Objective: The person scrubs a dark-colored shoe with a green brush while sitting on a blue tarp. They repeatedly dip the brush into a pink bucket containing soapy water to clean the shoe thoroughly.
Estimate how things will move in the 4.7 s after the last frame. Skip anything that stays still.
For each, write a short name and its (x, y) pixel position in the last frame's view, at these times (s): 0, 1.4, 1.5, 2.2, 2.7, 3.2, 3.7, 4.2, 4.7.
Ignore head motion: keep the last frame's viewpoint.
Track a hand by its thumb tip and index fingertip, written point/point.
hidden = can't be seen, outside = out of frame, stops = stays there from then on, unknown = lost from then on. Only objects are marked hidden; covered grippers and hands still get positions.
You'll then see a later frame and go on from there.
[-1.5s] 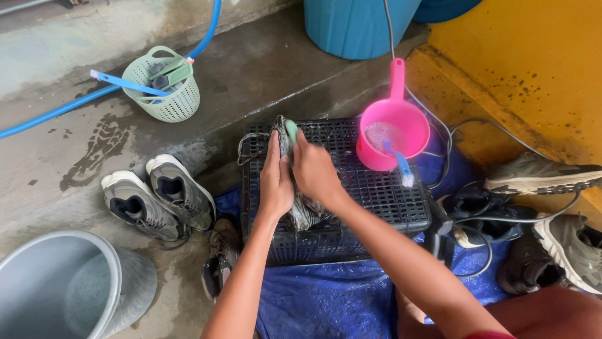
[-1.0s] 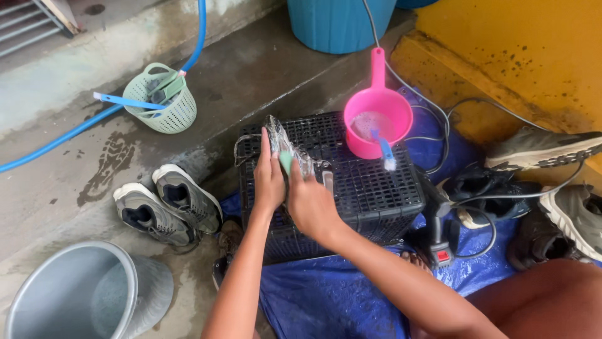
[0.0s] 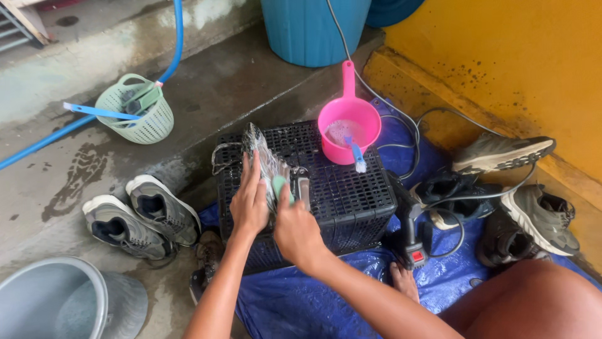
green scrub brush: (281, 189) (299, 173) (306, 157) (296, 179) (282, 155) (295, 170) (304, 184) (295, 182) (279, 161)
left hand: (260, 182)/(256, 150) (272, 179)/(259, 145) (270, 176)/(256, 143) (287, 173)/(261, 139) (292, 222)/(262, 152) (291, 218)/(265, 148) stops
right hand: (287, 218)/(289, 183) (305, 200)/(308, 173) (311, 178)/(314, 153) (300, 207)/(301, 177) (291, 176)/(283, 155) (302, 199)/(299, 167) (308, 214)/(307, 181) (300, 203)/(298, 182) (284, 180)/(283, 157)

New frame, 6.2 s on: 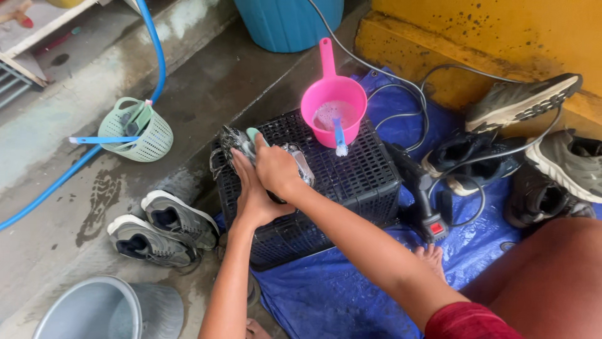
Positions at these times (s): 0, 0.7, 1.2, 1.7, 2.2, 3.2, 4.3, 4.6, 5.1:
green scrub brush: (255, 138) (284, 177) (284, 167) (286, 161) (283, 153) (278, 152) (289, 161) (275, 141) (285, 133)
left hand: (296, 205)/(235, 150) (300, 205)/(239, 147) stops
right hand: (258, 156)/(261, 136) (295, 201)/(287, 174) (291, 187)/(289, 166) (292, 180)/(290, 167) (288, 167)/(289, 153) (280, 164)/(280, 150) (296, 178)/(293, 164) (283, 149)/(277, 137) (289, 145)/(286, 132)

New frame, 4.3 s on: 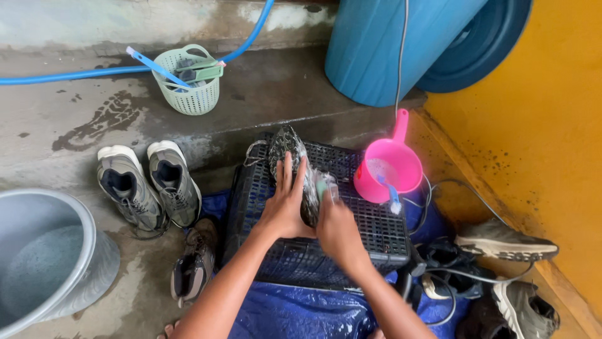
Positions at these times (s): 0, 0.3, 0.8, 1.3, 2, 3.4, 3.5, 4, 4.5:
green scrub brush: (324, 190) (320, 166) (330, 165) (327, 168) (335, 198) (331, 205) (329, 216) (327, 218) (325, 216)
right hand: (323, 209)/(323, 194) (324, 177)/(322, 164) (329, 176)/(330, 164) (328, 179)/(330, 165) (336, 219)/(339, 197) (331, 227)/(334, 203) (334, 238)/(336, 213) (326, 242)/(331, 215) (325, 240)/(329, 215)

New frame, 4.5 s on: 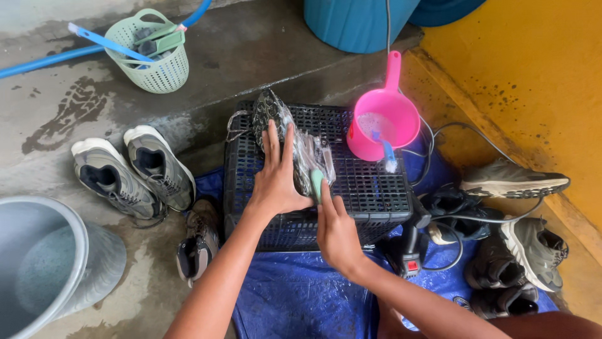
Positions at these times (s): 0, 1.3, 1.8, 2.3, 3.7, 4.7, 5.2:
dark soapy sneaker: (297, 150) (289, 148) (284, 146) (285, 148) (293, 147) stops
green scrub brush: (318, 184) (289, 108) (281, 94) (287, 111) (314, 166) (319, 159) (327, 164)
right hand: (322, 209)/(322, 181) (290, 120)/(290, 105) (287, 109)/(288, 91) (285, 127)/(292, 108) (319, 179)/(318, 165) (324, 179)/(322, 156) (331, 183)/(333, 161)

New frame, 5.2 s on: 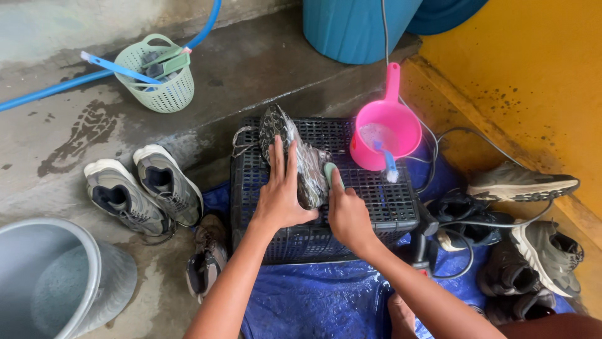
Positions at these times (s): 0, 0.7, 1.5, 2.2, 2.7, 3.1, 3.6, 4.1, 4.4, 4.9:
dark soapy sneaker: (300, 158) (300, 159) (300, 158) (299, 157) (300, 157) (301, 157) (302, 158) (294, 168) (288, 165) (302, 182)
green scrub brush: (330, 174) (324, 146) (329, 176) (319, 160) (327, 180) (330, 173) (329, 171) (325, 149) (383, 133) (374, 111)
left hand: (315, 211)/(294, 140) (316, 211)/(293, 139) (316, 210)/(293, 139) (316, 210)/(294, 138) (315, 211)/(294, 138) (316, 210)/(295, 138) (315, 211)/(295, 138) (277, 216)/(297, 164) (293, 179)/(266, 142) (293, 185)/(293, 160)
right hand: (335, 193)/(336, 171) (326, 159)/(327, 141) (332, 197)/(331, 172) (322, 174)/(322, 156) (333, 196)/(332, 175) (333, 192)/(334, 172) (330, 192)/(334, 167) (326, 170)/(320, 149) (383, 131)/(384, 135) (364, 122)/(370, 105)

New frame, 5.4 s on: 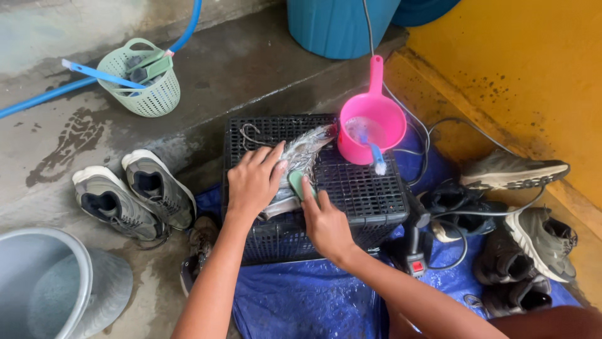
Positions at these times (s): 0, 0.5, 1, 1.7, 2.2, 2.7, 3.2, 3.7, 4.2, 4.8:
dark soapy sneaker: (292, 168) (287, 169) (284, 168) (294, 163) (290, 175) (288, 179) (287, 180) (287, 179) (287, 179) (292, 180)
green scrub brush: (299, 185) (294, 189) (285, 145) (321, 149) (319, 157) (319, 154) (319, 148) (313, 143) (303, 145) hidden
left hand: (283, 163)/(285, 146) (270, 156)/(277, 149) (276, 163)/(270, 147) (293, 182)/(274, 158) (304, 201)/(286, 157) (300, 198)/(286, 157) (298, 197)/(283, 157) (295, 197)/(282, 156) (297, 196)/(279, 157) (287, 199)/(283, 155)
right hand: (305, 205)/(301, 179) (300, 210)/(298, 184) (289, 168)/(292, 140) (325, 171)/(323, 146) (323, 176)/(324, 157) (326, 174)/(327, 158) (320, 164)/(324, 156) (314, 159)/(319, 153) (308, 161)/(310, 147) (359, 145)/(361, 142)

